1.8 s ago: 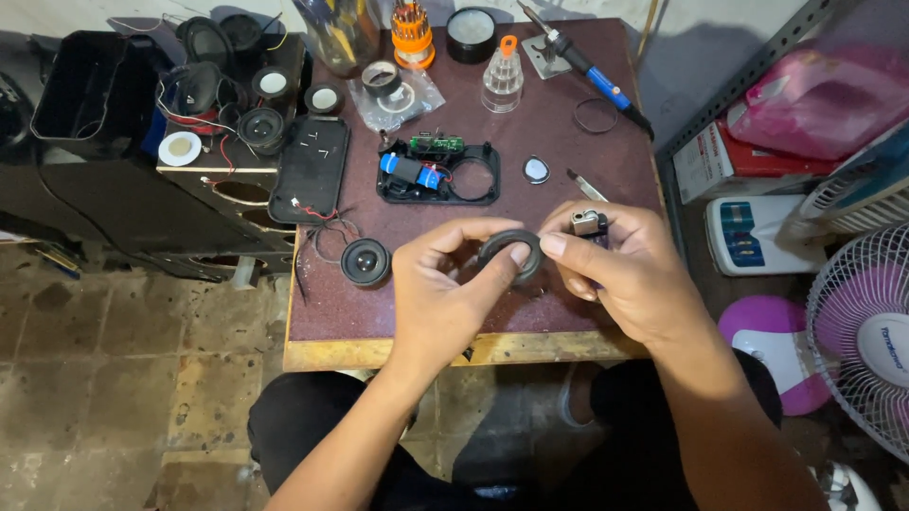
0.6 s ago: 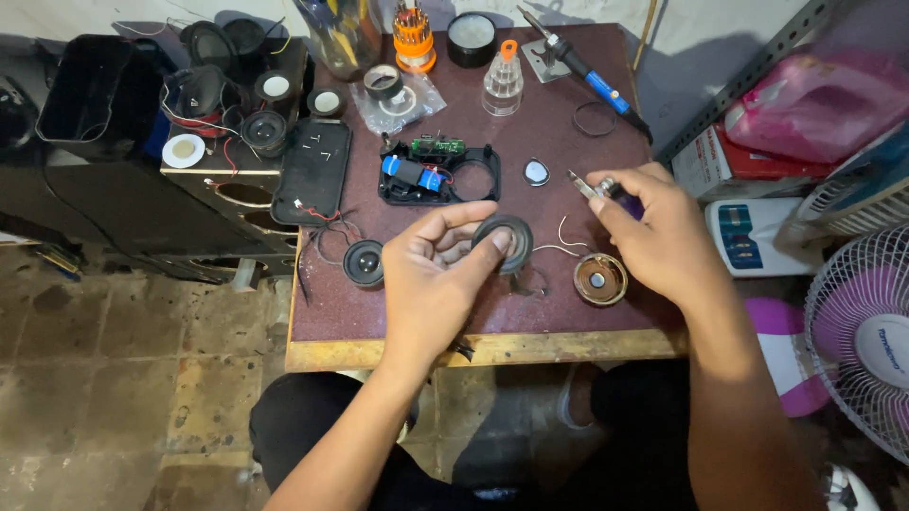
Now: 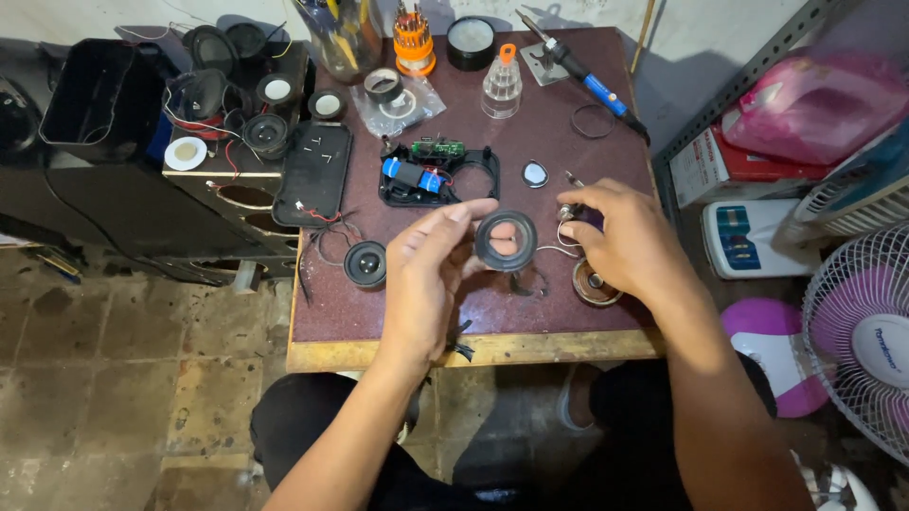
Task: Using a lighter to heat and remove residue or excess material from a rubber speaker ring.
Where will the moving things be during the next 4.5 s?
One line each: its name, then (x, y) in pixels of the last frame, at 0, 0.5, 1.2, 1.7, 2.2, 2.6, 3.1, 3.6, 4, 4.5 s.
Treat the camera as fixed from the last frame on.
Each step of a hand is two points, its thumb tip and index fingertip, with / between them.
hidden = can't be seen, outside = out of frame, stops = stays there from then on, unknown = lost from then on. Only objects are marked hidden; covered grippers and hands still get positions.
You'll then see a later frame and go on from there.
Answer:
black rubber speaker ring: (506, 241) (507, 242) (509, 242) (516, 243) (547, 234) (538, 242) (533, 192) (418, 69) (522, 137) (536, 287)
left hand: (459, 213)/(489, 205) (461, 221)/(492, 207) (473, 231)/(497, 206) (496, 238)/(502, 203) (531, 261)/(513, 212) (506, 238)/(507, 225) (446, 218)/(416, 164) (695, 481)/(745, 419) (556, 379)/(543, 365) (494, 287)/(506, 278)
right hand: (571, 227)/(560, 200) (577, 224)/(565, 198) (575, 205)/(568, 189) (537, 244)/(536, 231) (562, 226)/(569, 214) (570, 229)/(568, 232) (538, 178)/(534, 196) (446, 66)/(440, 81) (546, 130)/(537, 129) (569, 294)/(571, 298)

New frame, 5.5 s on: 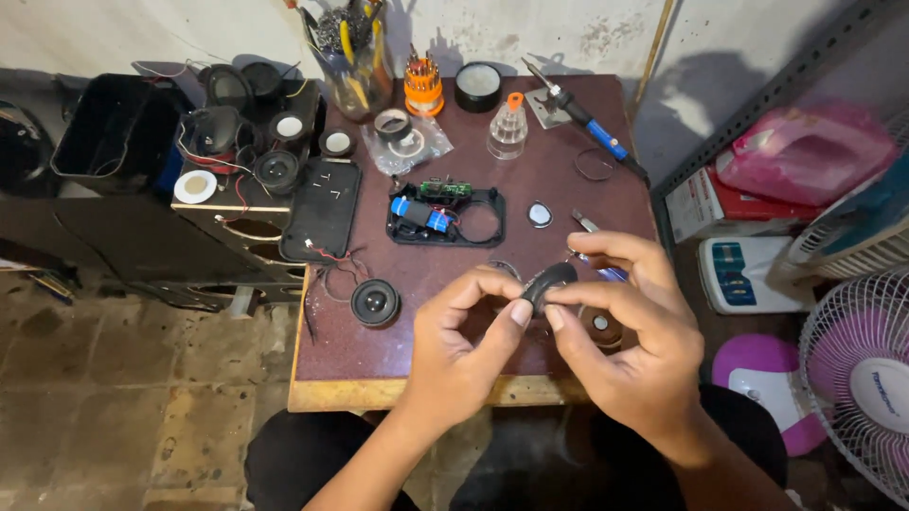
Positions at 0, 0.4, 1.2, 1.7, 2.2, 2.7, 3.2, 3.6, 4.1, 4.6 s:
black rubber speaker ring: (548, 285) (549, 285) (547, 296) (544, 304) (553, 291) (551, 288) (560, 285) (564, 281) (560, 285) (552, 293)
left hand: (520, 305)/(522, 305) (525, 304)/(527, 307) (530, 313)/(529, 320) (528, 314)/(523, 328) (534, 308)/(537, 310) (519, 301)/(524, 308) (538, 305)/(544, 309) (547, 307)/(545, 306) (542, 311)/(537, 313) (539, 316)/(533, 322)
right hand: (558, 301)/(553, 290) (552, 302)/(552, 298) (550, 315)/(554, 307) (549, 325)/(549, 316) (568, 299)/(563, 295) (586, 303)/(582, 291) (568, 304)/(560, 294) (565, 299)/(563, 296) (566, 302)/(566, 308) (560, 307)/(564, 311)

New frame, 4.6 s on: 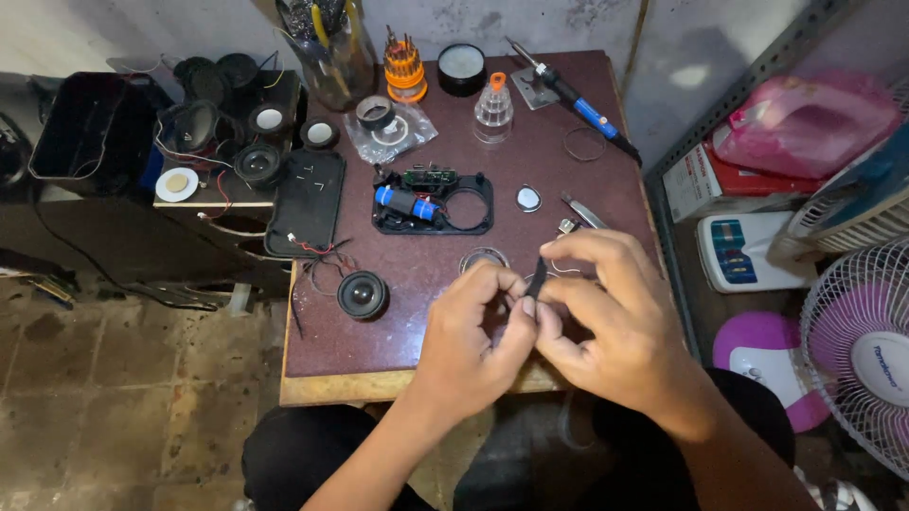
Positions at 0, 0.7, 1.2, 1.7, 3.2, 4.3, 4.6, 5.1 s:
right hand: (545, 293)/(549, 298) (553, 297)/(543, 288) (556, 295)/(549, 293) (557, 301)/(551, 297) (580, 314)/(574, 318) (561, 297)/(556, 296) (554, 297)/(554, 299) (545, 302)/(544, 296)

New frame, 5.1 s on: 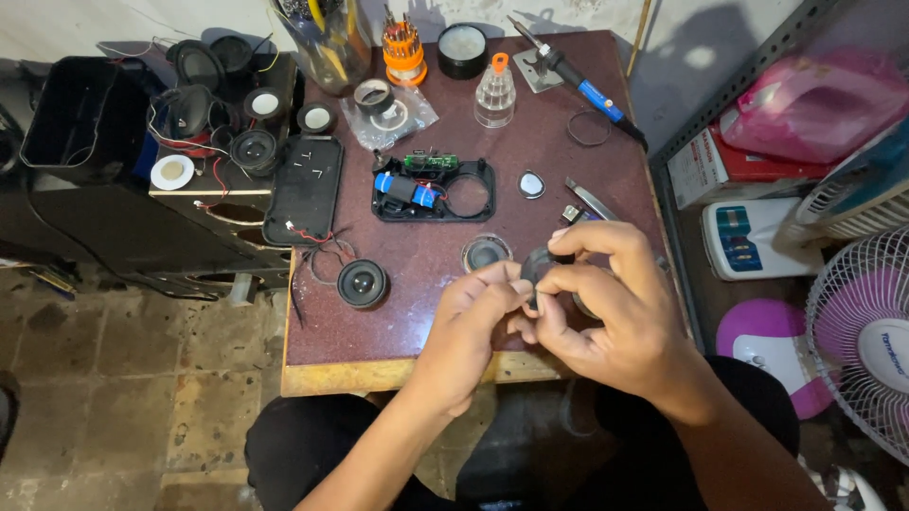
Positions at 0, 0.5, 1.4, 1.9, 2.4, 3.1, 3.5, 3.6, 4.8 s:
black rubber speaker ring: (540, 273) (551, 263) (558, 266) (563, 263) (565, 265) (551, 275) (547, 265) (550, 265) (542, 257)
left hand: (527, 286)/(528, 303) (536, 287)/(530, 300) (534, 287)/(532, 296) (544, 290)/(543, 295) (548, 297)/(549, 297) (537, 295)/(530, 309) (529, 280)/(527, 299) (532, 283)/(533, 295) (531, 284)/(521, 301)
right hand: (548, 291)/(547, 285) (556, 278)/(552, 274) (585, 294)/(581, 296) (574, 277)/(569, 272) (571, 283)/(567, 278) (559, 284)/(563, 289) (593, 291)/(588, 282) (575, 275)/(569, 267) (555, 281)/(552, 272)

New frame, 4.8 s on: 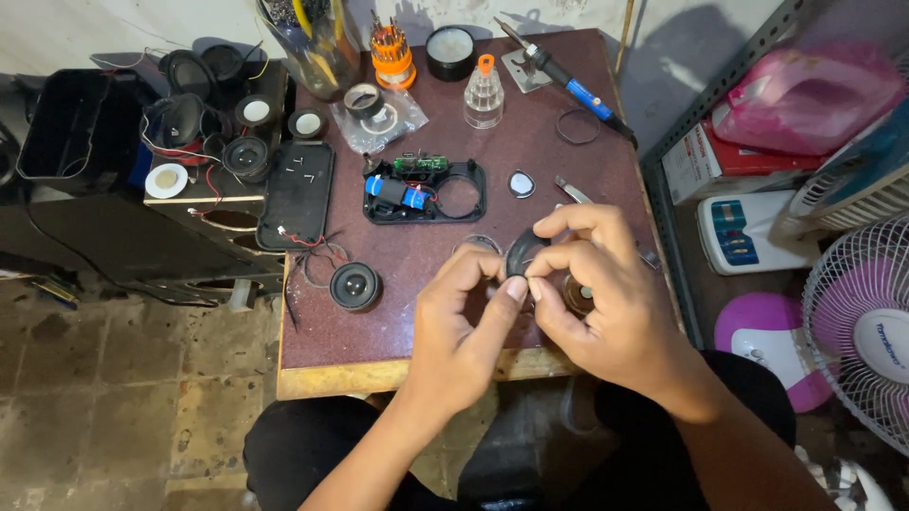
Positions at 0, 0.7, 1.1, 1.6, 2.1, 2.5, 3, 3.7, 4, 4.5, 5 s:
black rubber speaker ring: (527, 255) (536, 264) (519, 273) (529, 263) (532, 263) (526, 256) (523, 254) (519, 264) (517, 263) (524, 260) (527, 252)
left hand: (516, 282)/(507, 300) (518, 289)/(520, 294) (512, 273)/(507, 278) (517, 280)/(507, 245) (500, 269)/(496, 244) (507, 274)/(490, 237) (497, 265)/(481, 233) (504, 261)/(493, 243) (504, 263)/(490, 239) (485, 254)/(480, 235) (505, 264)/(493, 246)
right hand: (541, 278)/(537, 270) (572, 247)/(551, 238) (541, 291)/(535, 286) (551, 278)/(556, 280) (555, 268)/(554, 276) (554, 256)/(552, 249) (546, 247)/(548, 234) (544, 257)/(537, 242) (542, 253)/(538, 242) (547, 244)/(542, 237) (556, 248)/(552, 237)

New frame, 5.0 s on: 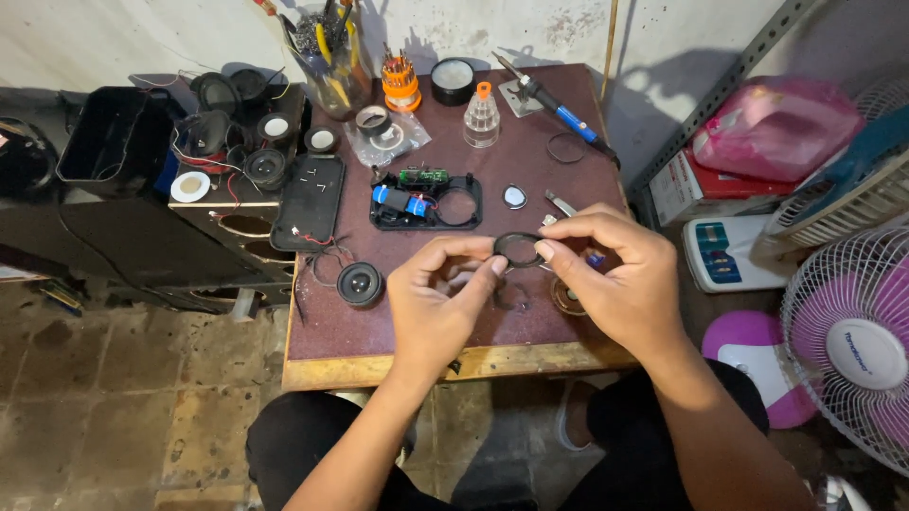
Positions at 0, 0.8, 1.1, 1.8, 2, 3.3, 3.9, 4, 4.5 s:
black rubber speaker ring: (518, 250) (515, 253) (521, 264) (524, 273) (517, 270) (516, 296) (526, 261) (523, 257) (529, 264)
left hand: (499, 262)/(488, 246) (498, 261)/(486, 251) (504, 269)/(496, 247) (506, 271)/(505, 255) (501, 268)/(501, 256) (523, 286)/(529, 281) (507, 273)/(510, 274) (502, 269)/(505, 270) (496, 269)/(504, 266)
right hand: (543, 245)/(540, 234) (540, 248)/(538, 237) (547, 254)/(542, 244) (546, 249)/(541, 238) (533, 258)/(528, 262) (531, 273)/(532, 288) (553, 253)/(555, 256) (567, 250)/(552, 231) (557, 260)/(553, 255)

